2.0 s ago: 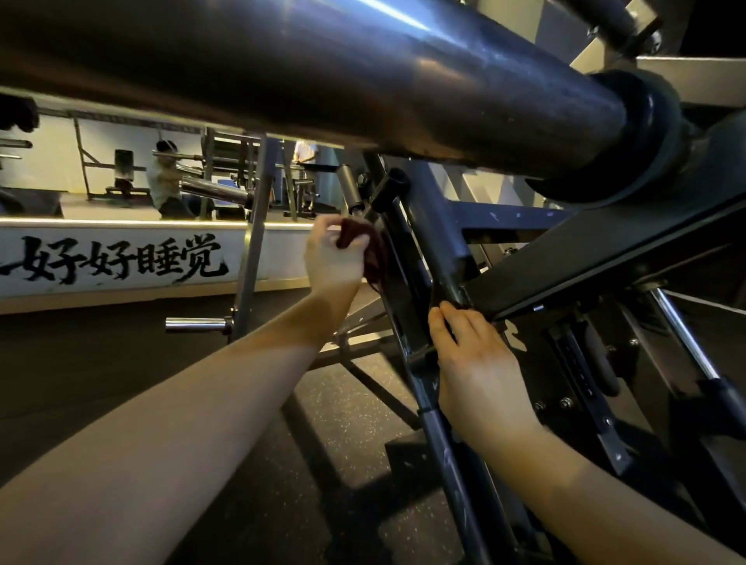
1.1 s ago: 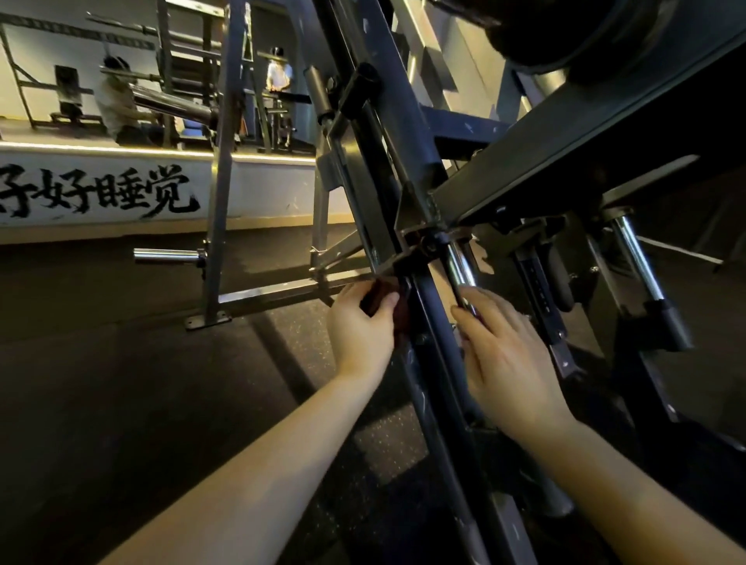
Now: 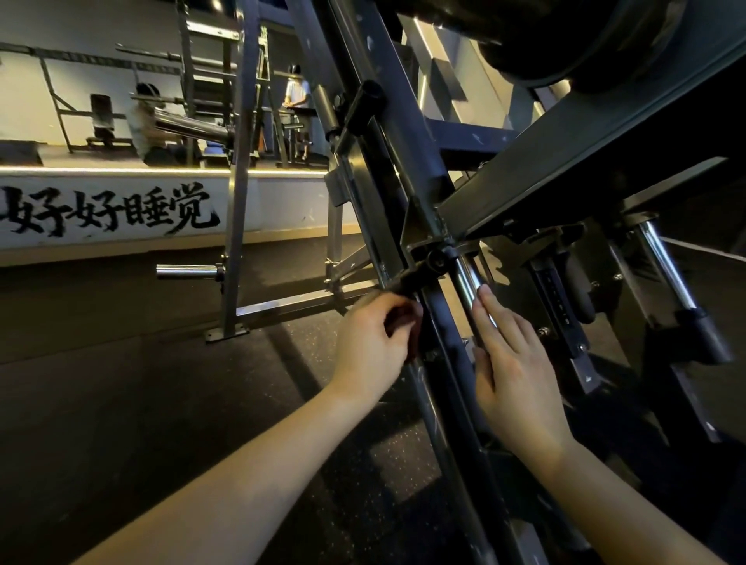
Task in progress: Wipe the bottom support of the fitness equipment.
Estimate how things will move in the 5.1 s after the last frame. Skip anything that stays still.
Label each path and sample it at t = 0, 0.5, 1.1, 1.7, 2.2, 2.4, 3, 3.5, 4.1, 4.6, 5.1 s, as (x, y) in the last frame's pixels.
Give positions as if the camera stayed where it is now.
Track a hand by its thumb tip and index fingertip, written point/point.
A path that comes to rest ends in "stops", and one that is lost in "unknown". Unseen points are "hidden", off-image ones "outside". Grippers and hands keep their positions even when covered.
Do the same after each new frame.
dark red cloth: (402, 320) (404, 352) (403, 405) (427, 429) (423, 395) (412, 374) (429, 386) (416, 370) (417, 391) (450, 453) (441, 470)
left hand: (412, 318)/(417, 299) (406, 342)/(418, 323) (405, 388)/(408, 370) (435, 413)/(439, 396) (433, 384)/(437, 368) (420, 376)/(420, 358) (438, 388)/(440, 371) (427, 374)/(429, 358) (432, 394)/(430, 381) (460, 435)/(456, 422) (452, 463)/(446, 448)
right hand: (478, 355)/(478, 304) (477, 354)/(479, 302) (505, 436)/(531, 378) (501, 451)/(532, 394) (509, 452)/(531, 392) (510, 452)/(532, 392) (511, 453)/(534, 393) (513, 456)/(537, 393) (528, 484)/(571, 413) (550, 528)/(570, 460) (550, 522)/(570, 459)

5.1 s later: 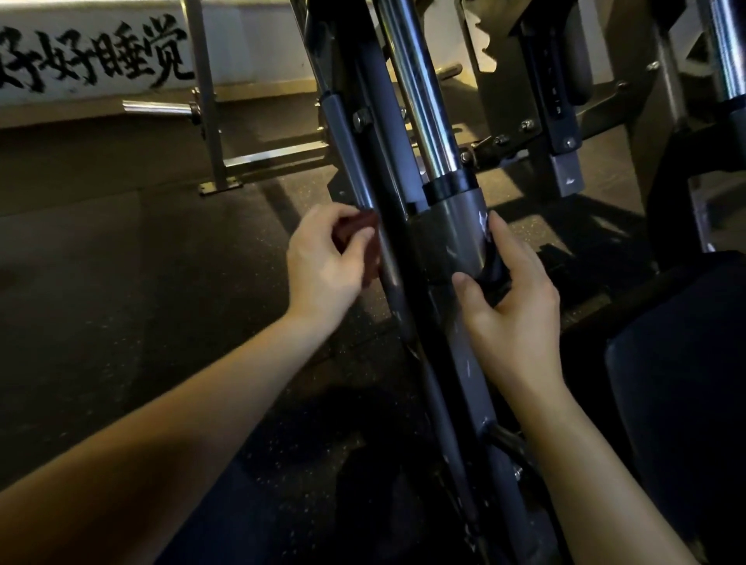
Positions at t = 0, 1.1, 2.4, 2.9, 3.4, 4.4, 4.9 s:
dark red cloth: (359, 239) (402, 345) (404, 344) (415, 351) (416, 337) (433, 476) (425, 455)
left hand: (371, 232)/(365, 217) (413, 343)/(421, 331) (413, 350)/(417, 329) (429, 360)/(429, 345) (425, 321)/(416, 307) (452, 471)/(450, 462) (431, 445)/(429, 431)
right hand: (458, 275)/(493, 216) (466, 283)/(493, 216) (467, 286)/(495, 220) (491, 389)/(494, 329) (477, 420)/(473, 382) (497, 436)/(495, 409) (499, 434)/(495, 409)

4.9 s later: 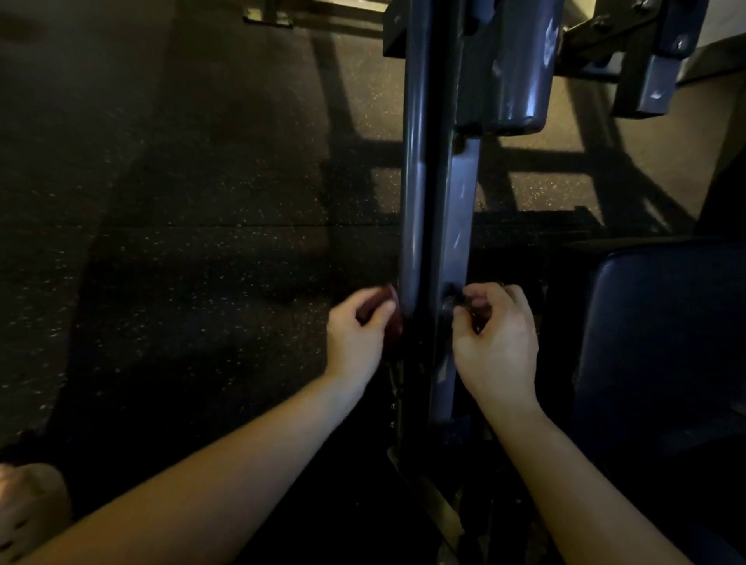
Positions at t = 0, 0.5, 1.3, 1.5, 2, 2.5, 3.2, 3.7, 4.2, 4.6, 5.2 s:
dark red cloth: (382, 310) (382, 306) (383, 373) (380, 330) (381, 323) (389, 256) (425, 251) (524, 246) (499, 258) (467, 262) (475, 186)
left hand: (391, 305)/(394, 289) (396, 309)/(397, 302) (396, 376)/(393, 376) (398, 333)/(395, 332) (399, 323)/(396, 320) (399, 236)/(397, 230) (433, 243)/(427, 227) (507, 284)/(525, 243) (469, 218)/(476, 207) (446, 214)/(442, 127) (416, 224)/(428, 110)
right hand: (460, 309)/(466, 286) (457, 305)/(465, 284) (458, 304)/(467, 284) (460, 305)/(466, 286) (457, 307)/(466, 287) (456, 307)/(462, 290) (479, 273)/(474, 261) (516, 232)/(504, 224) (511, 237)/(513, 227) (469, 257)/(468, 256) (472, 176)/(478, 172)

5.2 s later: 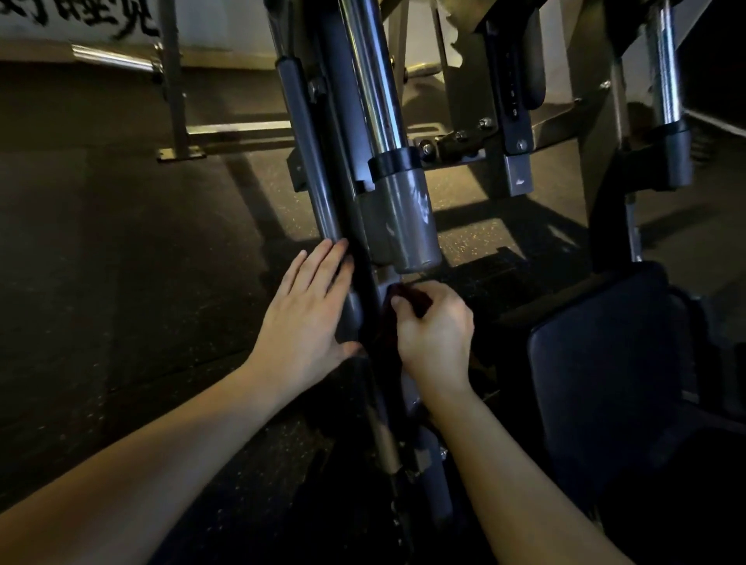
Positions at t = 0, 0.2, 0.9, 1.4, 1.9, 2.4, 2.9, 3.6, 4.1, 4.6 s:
dark red cloth: (404, 303) (413, 367) (393, 309) (408, 324) (363, 493) (391, 473) (384, 449) (389, 302) (437, 207) (442, 189)
left hand: (364, 347)/(346, 252) (368, 350)/(348, 253) (355, 348)/(346, 253) (355, 346)/(346, 251) (360, 366)/(342, 265) (365, 369)/(341, 269) (363, 372)/(342, 270) (349, 333)/(343, 273) (377, 265)/(365, 207) (379, 180)/(363, 164)
right hand: (399, 297)/(403, 289) (406, 360)/(412, 352) (400, 288)/(405, 284) (402, 313)/(407, 311) (386, 486)/(391, 482) (416, 471)/(424, 473) (415, 445)/(414, 451) (413, 293)/(413, 282) (424, 200)/(428, 187) (429, 187)/(429, 169)

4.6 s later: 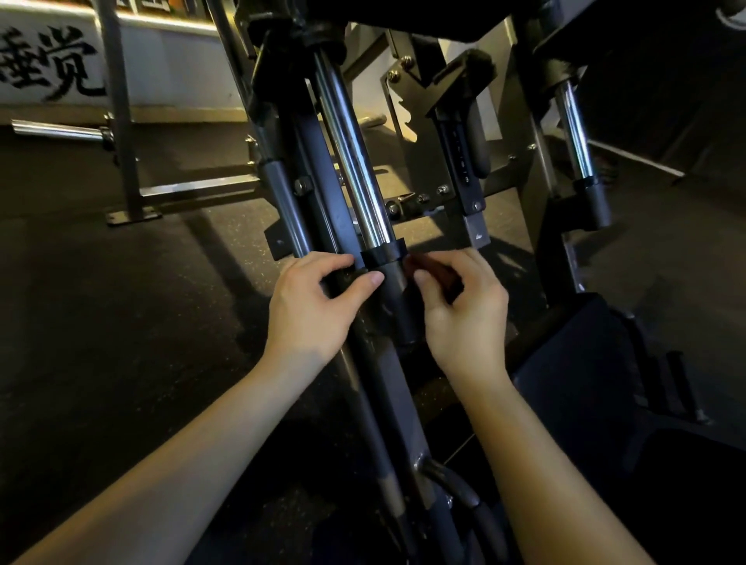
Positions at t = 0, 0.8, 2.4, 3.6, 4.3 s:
dark red cloth: (431, 275) (443, 296) (392, 312) (418, 313) (497, 290)
left hand: (375, 270)/(355, 253) (384, 270)/(377, 263) (394, 330)/(404, 318) (434, 306)/(410, 280) (513, 300)/(485, 276)
right hand: (420, 273)/(418, 258) (443, 266)/(435, 258) (418, 255)/(415, 263) (452, 283)/(429, 278) (493, 273)/(487, 278)

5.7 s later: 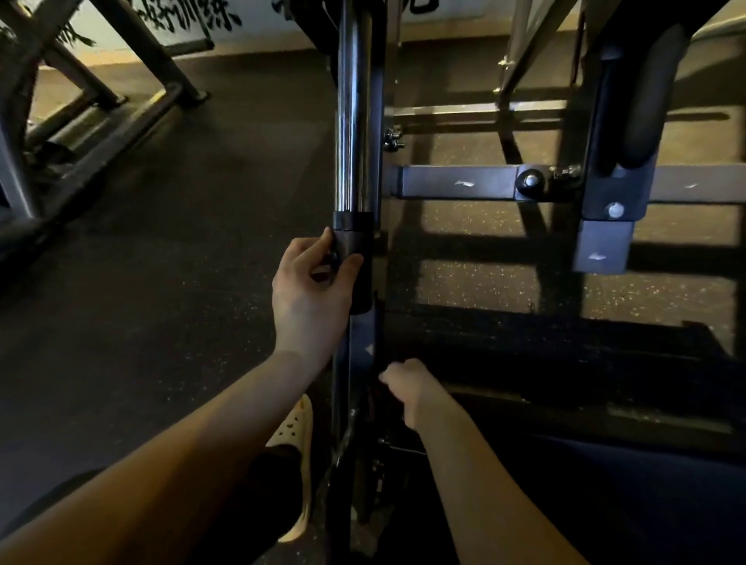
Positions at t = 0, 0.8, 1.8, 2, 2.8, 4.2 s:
dark red cloth: hidden (407, 169) (448, 184) (481, 184) (485, 190) (451, 177)
left hand: (356, 255)/(342, 228) (385, 226)/(341, 187) (381, 215)/(335, 132) (381, 213)/(335, 133) stops
right hand: (383, 375)/(382, 377) (409, 176)/(407, 163) (455, 180)/(458, 175) (478, 187)/(498, 170) (487, 194)/(501, 182) (445, 181)/(456, 169)

